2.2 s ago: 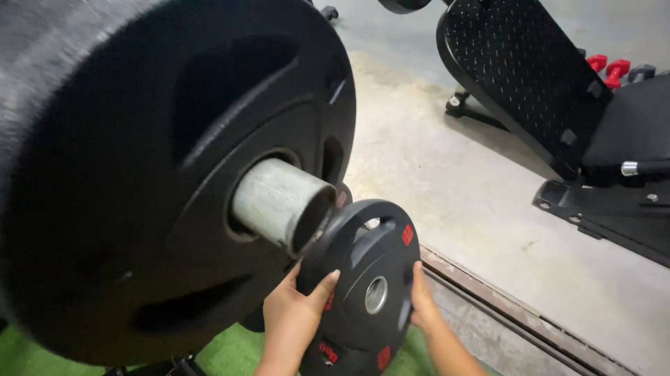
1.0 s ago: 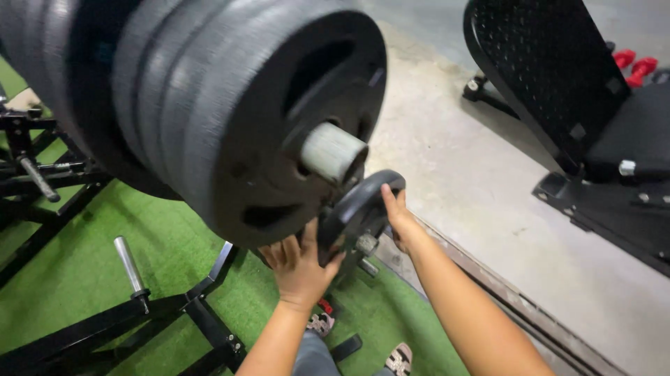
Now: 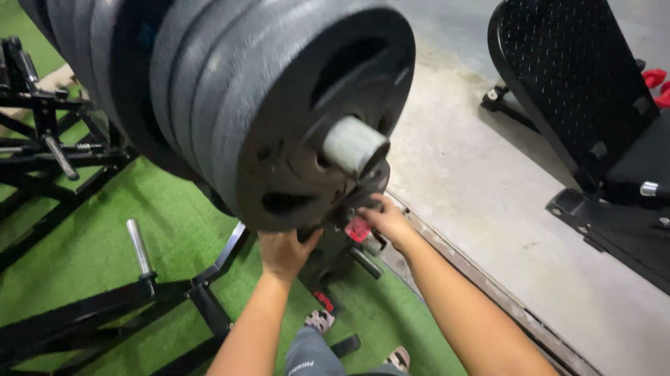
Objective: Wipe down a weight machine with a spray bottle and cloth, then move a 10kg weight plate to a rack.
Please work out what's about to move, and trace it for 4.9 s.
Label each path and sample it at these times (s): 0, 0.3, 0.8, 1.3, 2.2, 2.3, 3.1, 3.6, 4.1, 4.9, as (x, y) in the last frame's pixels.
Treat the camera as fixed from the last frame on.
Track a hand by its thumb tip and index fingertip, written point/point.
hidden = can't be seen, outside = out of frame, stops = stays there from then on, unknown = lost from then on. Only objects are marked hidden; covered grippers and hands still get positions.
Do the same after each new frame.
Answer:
black 10kg weight plate with red labels: (343, 212) (344, 215) (333, 230) (293, 290) (293, 290) (293, 290) hidden hidden hidden hidden
left hand: (321, 230)/(306, 206) (319, 232)/(297, 198) (305, 247)/(281, 204) (289, 261)/(282, 225) (161, 274)/(136, 248) (144, 270)/(118, 244) outside outside (47, 224)/(20, 203) (14, 136)/outside
right hand: (362, 210)/(372, 197) (351, 241)/(365, 207) (355, 245)/(371, 203) (317, 251)/(326, 207) (176, 273)/(163, 227) (161, 263)/(148, 216) (43, 229)/(30, 194) (42, 216)/(43, 199) (104, 163)/(102, 151) (71, 91)/(65, 79)

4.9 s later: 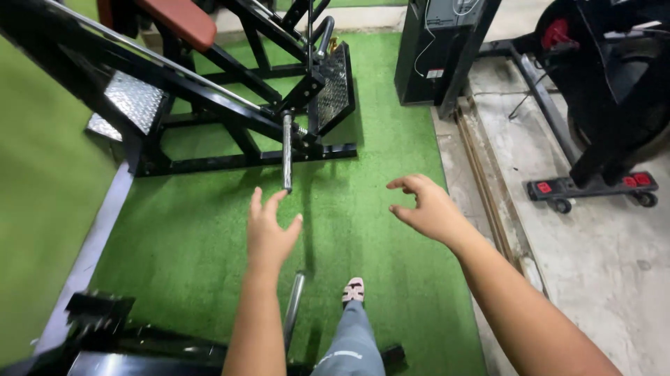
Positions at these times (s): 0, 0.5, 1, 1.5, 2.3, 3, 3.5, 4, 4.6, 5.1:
left hand: (299, 217)/(283, 191) (307, 152)/(301, 128) (342, 124)/(335, 103) (380, 63)/(368, 41) (362, 8)/outside outside outside outside outside outside
right hand: (393, 207)/(391, 185) (372, 140)/(372, 122) (440, 87)/(441, 87) (458, 28)/(454, 24) outside outside outside outside outside outside

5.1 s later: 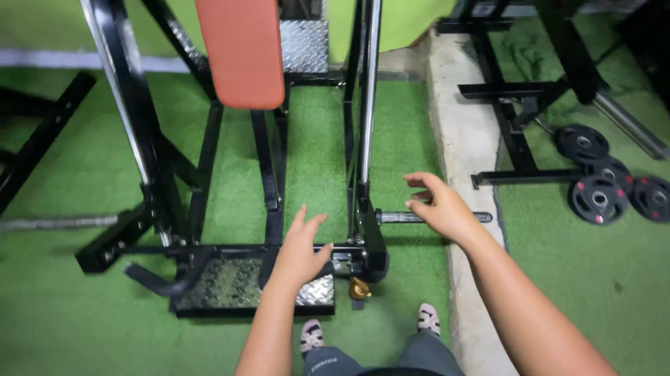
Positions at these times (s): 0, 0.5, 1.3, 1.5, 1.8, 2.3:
left hand: (331, 248)/(324, 214) (386, 279)/(367, 249) (402, 316)/(385, 294) (387, 320)/(372, 300) (376, 324)/(360, 310) (365, 315)/(348, 307)
right hand: (409, 205)/(408, 179) (441, 236)/(430, 215) (433, 275)/(423, 259) (420, 279)/(409, 255) (405, 302)/(396, 287) (381, 306)/(375, 294)

